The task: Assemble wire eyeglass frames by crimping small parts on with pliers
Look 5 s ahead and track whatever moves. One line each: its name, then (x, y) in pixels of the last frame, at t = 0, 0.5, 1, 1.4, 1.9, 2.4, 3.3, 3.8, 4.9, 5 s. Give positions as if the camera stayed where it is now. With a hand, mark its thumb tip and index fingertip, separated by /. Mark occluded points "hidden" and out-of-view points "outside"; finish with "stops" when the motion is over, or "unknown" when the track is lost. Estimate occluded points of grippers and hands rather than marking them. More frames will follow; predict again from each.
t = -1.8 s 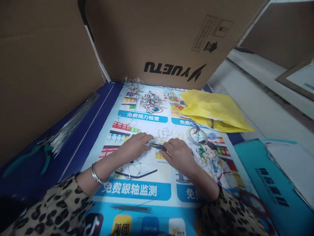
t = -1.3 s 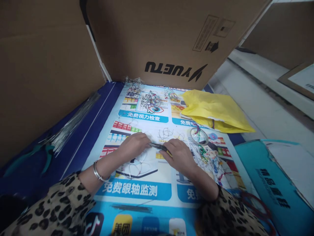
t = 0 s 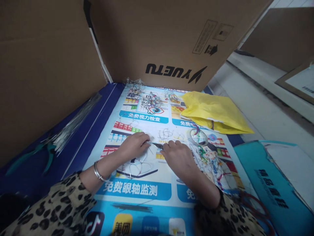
black and yellow needle-nose pliers: (161, 146) (165, 144) (167, 150) (164, 150) (161, 144) (153, 146) (151, 149) (152, 150) (152, 152) (152, 153)
thin wire frame with loops: (145, 150) (147, 148) (146, 150) (145, 150) (146, 143) (138, 142) (137, 151) stops
left hand: (149, 144)/(149, 142) (150, 144)/(148, 141) (149, 145)/(149, 146) (149, 145)/(149, 145) (150, 134)/(154, 132) (139, 129)/(140, 135) (138, 135)/(139, 139) (139, 137)/(140, 140) (141, 135)/(141, 142) (142, 136)/(141, 143)
right hand: (163, 151)/(166, 151) (165, 148)/(170, 148) (167, 151)/(172, 152) (165, 151)/(169, 153) (161, 146)/(163, 152) (153, 149)/(155, 149) (153, 153)/(154, 145) (157, 151)/(153, 146) (157, 153)/(154, 149) (157, 153)/(154, 149)

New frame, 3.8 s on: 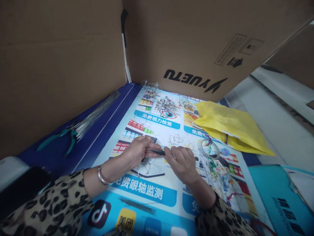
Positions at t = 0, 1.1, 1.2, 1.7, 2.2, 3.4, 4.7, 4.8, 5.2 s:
left hand: (152, 138)/(153, 141) (155, 136)/(153, 143) (156, 137)/(154, 144) (158, 141)/(156, 147) (159, 141)/(158, 149) (154, 137)/(149, 144) (155, 141)/(152, 147) (155, 141)/(153, 147) (155, 138)/(151, 145)
right hand: (167, 155)/(164, 149) (167, 157)/(164, 152) (167, 157)/(165, 153) (163, 160)/(166, 159) (163, 162)/(160, 157) (167, 154)/(167, 149) (167, 156)/(162, 151) stops

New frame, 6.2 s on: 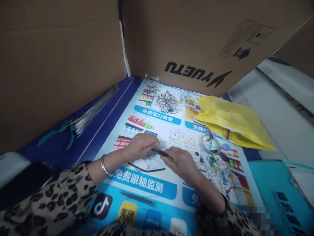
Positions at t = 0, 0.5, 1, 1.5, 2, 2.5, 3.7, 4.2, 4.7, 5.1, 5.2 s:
black and yellow needle-nose pliers: (163, 154) (164, 154) (168, 148) (170, 148) (170, 153) (168, 155) (163, 157) (164, 157) (166, 153) stops
left hand: (158, 144)/(159, 146) (157, 142)/(157, 144) (156, 140)/(157, 141) (155, 142)/(155, 142) (148, 145)/(149, 147) (142, 143)/(143, 146) (145, 145)/(145, 148) (145, 146)/(146, 148) (149, 148)/(151, 149) (149, 145)/(149, 149) (149, 145)/(149, 149)
right hand: (163, 157)/(164, 158) (164, 157)/(165, 157) (166, 151)/(167, 149) (168, 152)/(169, 150) (170, 156)/(170, 153) (169, 157)/(168, 154) (167, 159)/(166, 156) (166, 159)/(165, 156) (166, 155)/(166, 154) stops

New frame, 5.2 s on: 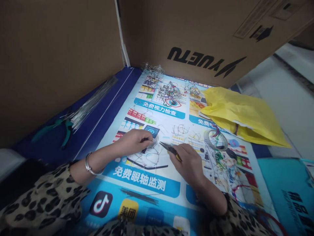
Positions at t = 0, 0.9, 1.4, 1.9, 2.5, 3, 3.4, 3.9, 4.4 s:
black and yellow needle-nose pliers: (171, 149) (161, 154) (162, 153) (161, 153) (162, 153) (163, 144) (164, 139) (165, 140) (167, 139)
thin wire frame with loops: (152, 151) (153, 156) (155, 156) (155, 156) (155, 157) (154, 149) (156, 144) stops
left hand: (151, 141)/(150, 145) (150, 146)/(150, 148) (147, 147)/(149, 152) (146, 147)/(148, 154) (146, 147)/(147, 154) (148, 138)/(150, 143) (150, 132)/(152, 137) (151, 131)/(153, 136) (152, 131)/(154, 134)
right hand: (171, 152)/(171, 149) (168, 155)/(167, 157) (167, 154)/(167, 157) (168, 154)/(167, 157) (166, 154)/(167, 156) (166, 145)/(168, 147) (168, 140)/(170, 142) stops

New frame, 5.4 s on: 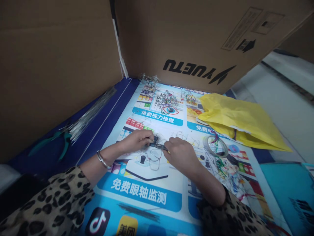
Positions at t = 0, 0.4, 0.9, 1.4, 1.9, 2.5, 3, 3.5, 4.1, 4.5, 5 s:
black and yellow needle-nose pliers: (162, 147) (162, 147) (167, 146) (166, 146) (164, 148) (163, 147) (163, 147) (165, 147) (169, 147) (173, 154) (171, 149)
right hand: (165, 149)/(168, 150) (165, 149)/(168, 150) (170, 147)/(172, 147) (165, 150)/(170, 147) (163, 151)/(168, 148) (163, 150)/(167, 148) (162, 150)/(166, 148) (165, 150)/(169, 148) (169, 151)/(174, 149) (173, 157)/(178, 158) (171, 152)/(174, 151)

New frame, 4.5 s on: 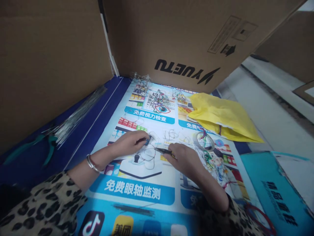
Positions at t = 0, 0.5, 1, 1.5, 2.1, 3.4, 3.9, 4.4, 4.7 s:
black and yellow needle-nose pliers: (166, 151) (164, 147) (163, 146) (163, 145) (165, 150) (166, 159) (166, 160) (167, 158) (171, 161)
left hand: (143, 141)/(149, 141) (143, 143)/(148, 142) (141, 141)/(146, 141) (145, 140)/(144, 143) (143, 141)/(141, 145) stops
right hand: (166, 154)/(171, 154) (164, 149)/(167, 148) (163, 148)/(166, 147) (163, 148)/(166, 147) (165, 153)/(168, 151) (166, 163)/(170, 164) (166, 163)/(169, 162) (167, 161)/(171, 163) (171, 163)/(176, 165)

